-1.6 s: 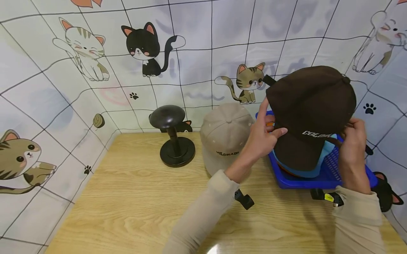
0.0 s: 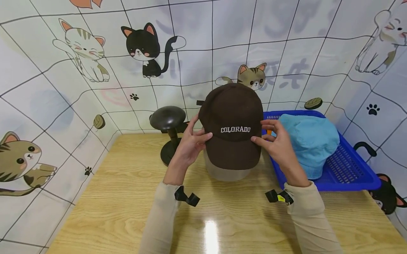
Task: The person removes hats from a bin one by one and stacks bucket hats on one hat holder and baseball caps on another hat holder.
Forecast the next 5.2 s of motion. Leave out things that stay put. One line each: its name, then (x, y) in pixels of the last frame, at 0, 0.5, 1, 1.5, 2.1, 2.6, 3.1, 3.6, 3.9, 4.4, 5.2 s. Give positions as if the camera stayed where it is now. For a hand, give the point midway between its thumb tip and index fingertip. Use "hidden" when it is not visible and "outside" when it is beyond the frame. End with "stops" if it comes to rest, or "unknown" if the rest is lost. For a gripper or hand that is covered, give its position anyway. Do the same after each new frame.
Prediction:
dark brown baseball cap: (232, 125) (230, 130) (230, 133) stops
left hand: (208, 123) (207, 132) (207, 136) (206, 138) (207, 140) (207, 142) (208, 142) (210, 155) (215, 163) (224, 169) (276, 160)
right hand: (259, 129) (256, 138) (255, 147) (254, 150) (252, 152) (251, 153) (251, 154) (252, 152) (259, 147) (290, 139) (311, 140)

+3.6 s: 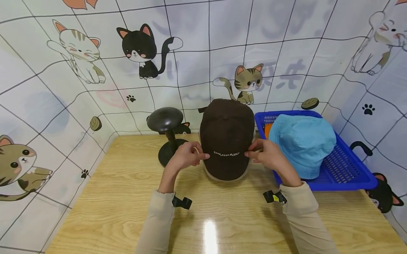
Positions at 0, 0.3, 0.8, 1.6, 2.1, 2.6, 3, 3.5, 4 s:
light blue bucket hat: (303, 145) (303, 145) (303, 145) (303, 145) (299, 146) (301, 140) (305, 136) (307, 139) (309, 136)
left hand: (208, 156) (213, 164) (222, 170) (273, 161) (282, 146) (277, 142) (283, 131) (281, 135) (282, 134)
right hand: (250, 153) (257, 148) (287, 139) (308, 140) (302, 142) (314, 126) (323, 115) unknown

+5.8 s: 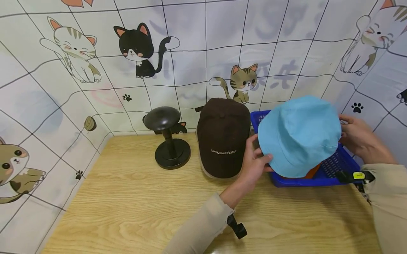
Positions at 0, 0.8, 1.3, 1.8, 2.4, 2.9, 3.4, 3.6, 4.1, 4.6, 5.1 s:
light blue bucket hat: (300, 135) (282, 120) (244, 115) (195, 114) (163, 118) (158, 123) (158, 129) (159, 130) (163, 130) (159, 133) (163, 135)
left hand: (268, 143) (241, 132) (205, 128) (160, 126) (134, 128) (133, 129) (133, 132) (135, 132) (139, 133) (135, 136) (142, 141)

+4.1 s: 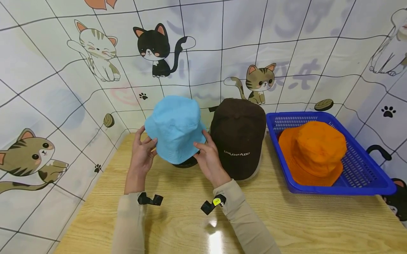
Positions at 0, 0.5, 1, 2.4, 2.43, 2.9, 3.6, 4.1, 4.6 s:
left hand: (154, 131) (150, 134) (156, 139) (154, 142) (154, 142) (151, 128) (235, 150) (286, 159) (294, 153)
right hand: (201, 136) (198, 142) (194, 150) (188, 151) (188, 150) (201, 137) (303, 129) (321, 145) (317, 149)

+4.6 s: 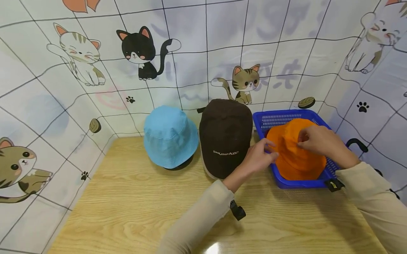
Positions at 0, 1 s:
orange bucket hat: (296, 149) (312, 137)
right hand: (301, 145) (333, 108)

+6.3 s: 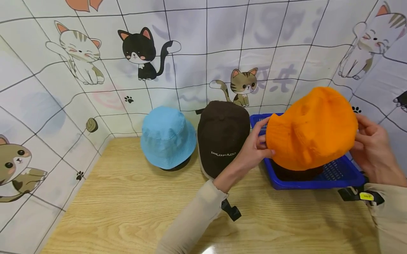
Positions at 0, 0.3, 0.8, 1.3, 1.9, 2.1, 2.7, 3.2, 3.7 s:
orange bucket hat: (313, 131) (309, 128) (283, 125) (228, 132) (177, 127) (168, 126) (160, 125) (161, 126) (161, 131)
left hand: (277, 134) (270, 131) (239, 129) (184, 132) (142, 125) (135, 124) stops
right hand: (348, 119) (342, 115) (325, 111) (274, 120) (225, 119) (210, 121) (191, 120) (189, 126) (189, 131)

